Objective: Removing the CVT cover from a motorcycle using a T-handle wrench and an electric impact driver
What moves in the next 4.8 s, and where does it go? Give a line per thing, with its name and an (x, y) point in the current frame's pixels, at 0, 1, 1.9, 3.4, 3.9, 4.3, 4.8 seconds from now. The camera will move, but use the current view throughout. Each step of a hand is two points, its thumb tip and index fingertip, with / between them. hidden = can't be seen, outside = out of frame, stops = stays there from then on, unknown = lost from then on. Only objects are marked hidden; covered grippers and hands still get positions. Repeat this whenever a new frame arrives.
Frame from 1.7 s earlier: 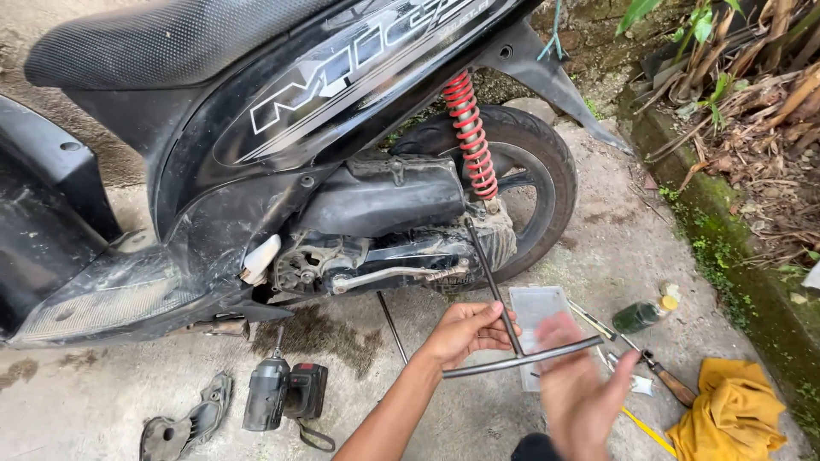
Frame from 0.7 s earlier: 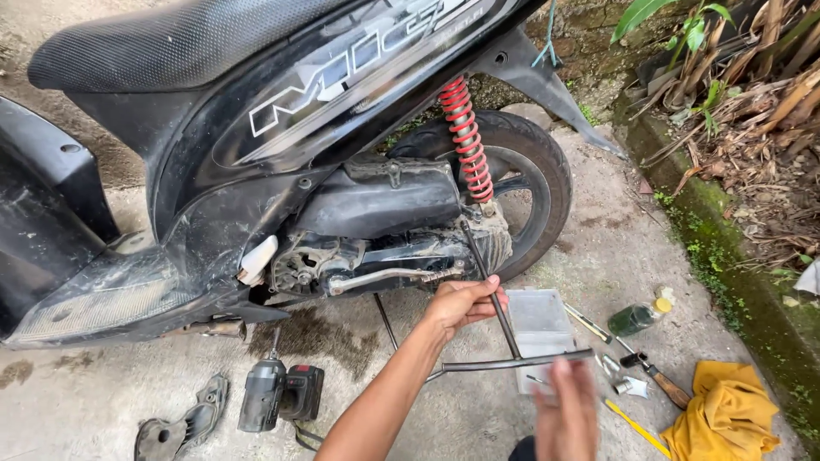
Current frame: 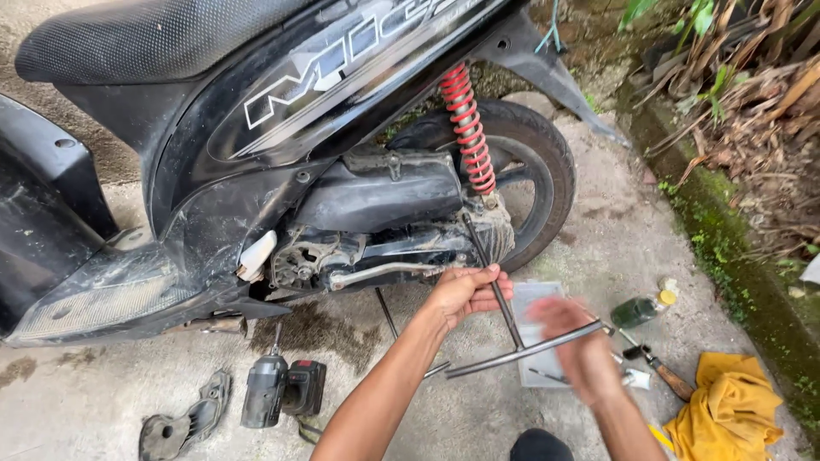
right hand: (583, 299)/(559, 306) (545, 356)/(480, 377) (507, 370)/(497, 341) (534, 355)/(546, 343) (530, 355)/(570, 328) (534, 380)/(592, 362) (586, 352)/(598, 340)

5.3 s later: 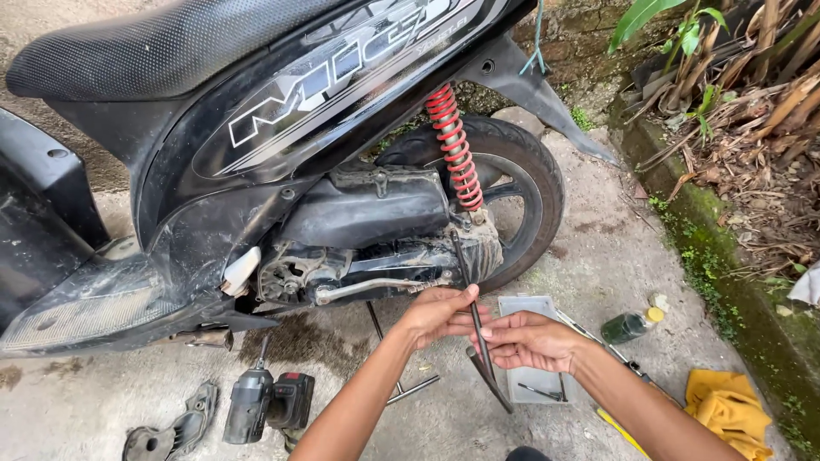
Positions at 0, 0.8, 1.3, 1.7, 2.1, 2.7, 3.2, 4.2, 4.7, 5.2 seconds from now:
left hand: (475, 290)/(481, 298) (480, 299)/(489, 301) (476, 297)/(490, 299) (477, 296)/(485, 301) (483, 295)/(486, 305) (469, 284)/(480, 290) (474, 289)/(490, 292) (474, 283)/(493, 285) (482, 283)/(492, 289) (482, 286)/(496, 293)
right hand: (489, 334)/(477, 338) (495, 331)/(469, 344) (490, 325)/(468, 337) (484, 332)/(469, 346) (486, 340)/(483, 350) (491, 333)/(471, 336) (487, 333)/(466, 336) (499, 330)/(477, 332) (506, 325)/(481, 331) (496, 342)/(476, 345)

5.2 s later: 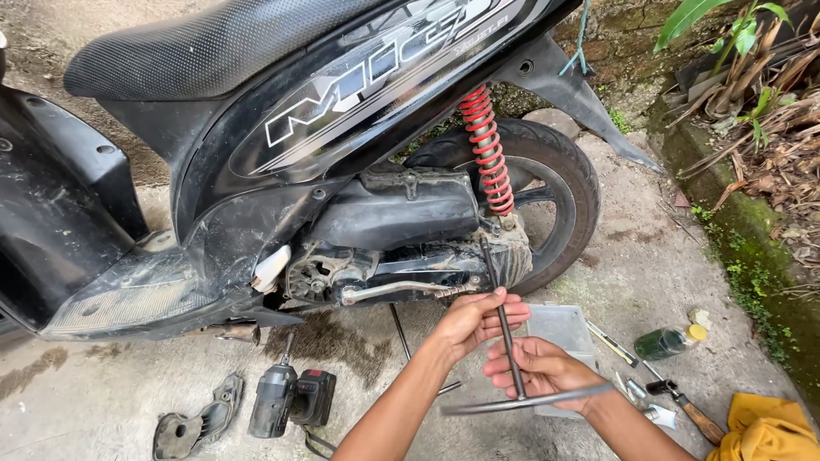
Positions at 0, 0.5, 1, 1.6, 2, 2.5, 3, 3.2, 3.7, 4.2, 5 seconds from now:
right hand: (515, 352)/(494, 353) (525, 343)/(500, 339) (522, 345)/(501, 342) (522, 341)/(507, 352) (536, 351)/(501, 346) (524, 338)/(503, 348) (522, 334)/(500, 346) (521, 344)/(496, 347) (525, 341)/(491, 348) (527, 330)/(491, 340) (520, 330)/(510, 336)

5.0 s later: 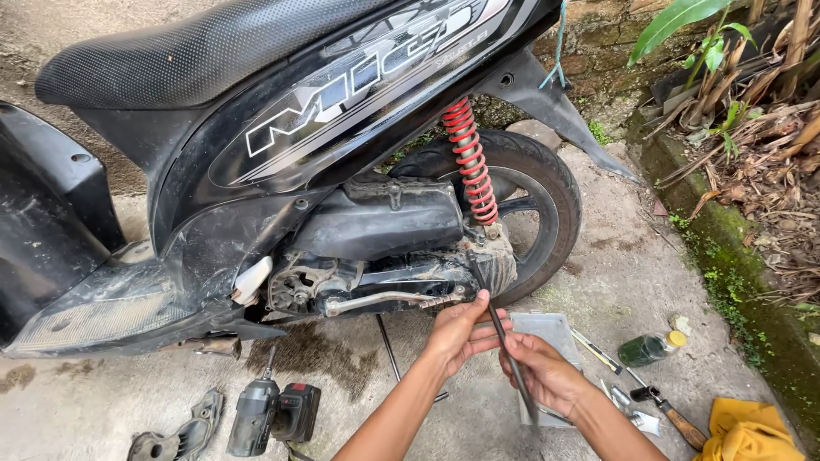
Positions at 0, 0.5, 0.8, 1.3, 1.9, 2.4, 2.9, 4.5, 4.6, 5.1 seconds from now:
dark steel T-handle wrench: (505, 343) (492, 353) (493, 359) (518, 384) (416, 431) (390, 405) (396, 373) stops
cordless impact driver: (268, 415) (268, 415) (268, 415) (268, 415) (268, 415) (268, 415) (268, 415) (405, 394) (432, 398) (533, 338)
small metal bolt: hidden hidden hidden (477, 266) (559, 387) (542, 399) stops
left hand: (482, 295)/(495, 310) (480, 300)/(490, 307) (474, 300)/(490, 307) (500, 346)/(518, 354) (421, 413)/(428, 412) (388, 379)/(389, 381) (361, 391)/(348, 392) (380, 327)/(395, 344) (406, 324)/(422, 340) (495, 286)/(489, 274)
right hand: (508, 342)/(498, 348) (507, 267)/(502, 301) (465, 257)/(465, 249) (482, 286)/(482, 281) (573, 397)/(567, 393) (568, 440)/(565, 430) (408, 432)/(406, 439) (419, 449)/(417, 426) (431, 435)/(430, 412) (521, 345)/(525, 313)

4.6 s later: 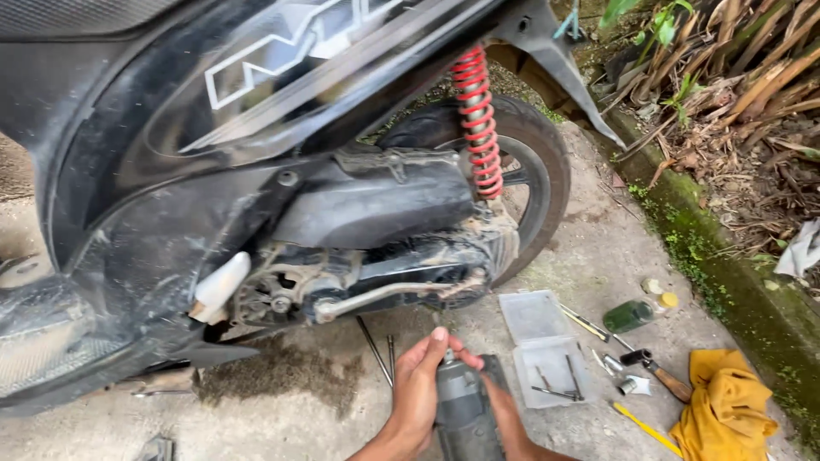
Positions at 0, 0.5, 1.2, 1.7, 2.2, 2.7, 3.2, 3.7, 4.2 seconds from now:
cordless impact driver: (469, 412) (571, 326) (589, 323) (591, 329) (579, 313) (575, 302) (556, 311) (577, 297) (572, 300)
left hand: (442, 333)/(464, 349) (530, 275)/(512, 263) (542, 254)/(562, 254) (539, 261)/(564, 263) (537, 259)/(545, 256) (528, 253)/(536, 246) (526, 254)/(536, 247) (535, 244)/(551, 243) (531, 248)/(548, 249)
right hand: (456, 450)/(451, 425) (552, 336)/(550, 301) (566, 306)/(566, 299) (562, 307)/(563, 301) (564, 310)/(566, 305) (569, 304)/(568, 294) (539, 317)/(540, 303) (570, 306)/(574, 302) (572, 312)/(576, 311)

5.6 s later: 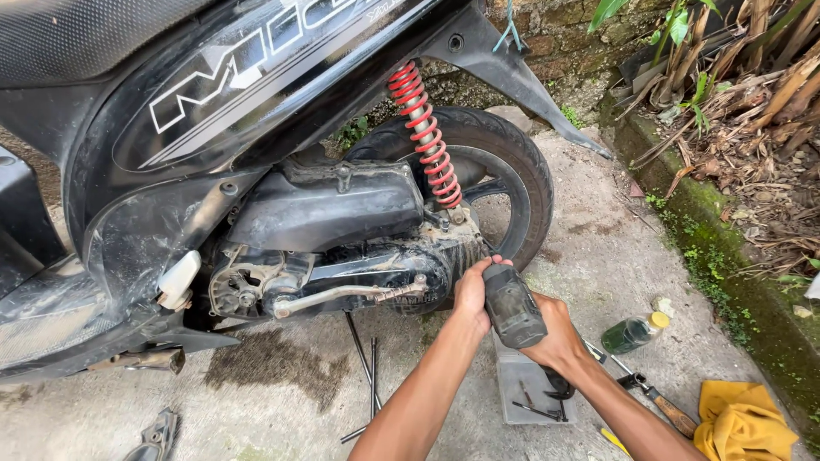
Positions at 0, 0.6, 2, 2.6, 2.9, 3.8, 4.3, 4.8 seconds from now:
cordless impact driver: (516, 314) (524, 345) (532, 321) (534, 320) (536, 321) (537, 320) (527, 325) (533, 318)
left hand: (489, 259)/(500, 257) (492, 297)/(501, 294) (487, 277)/(497, 276) (478, 275)/(485, 272) (533, 312)/(485, 273) (534, 295)/(491, 277) (533, 286)/(502, 273) (487, 272)/(500, 268)
right hand: (510, 321)/(517, 321) (519, 365)/(521, 339) (547, 326)/(529, 297) (543, 310)/(531, 297) (535, 311)/(531, 304) (530, 324)/(528, 302) (514, 320)/(518, 319) (537, 318)/(531, 293)

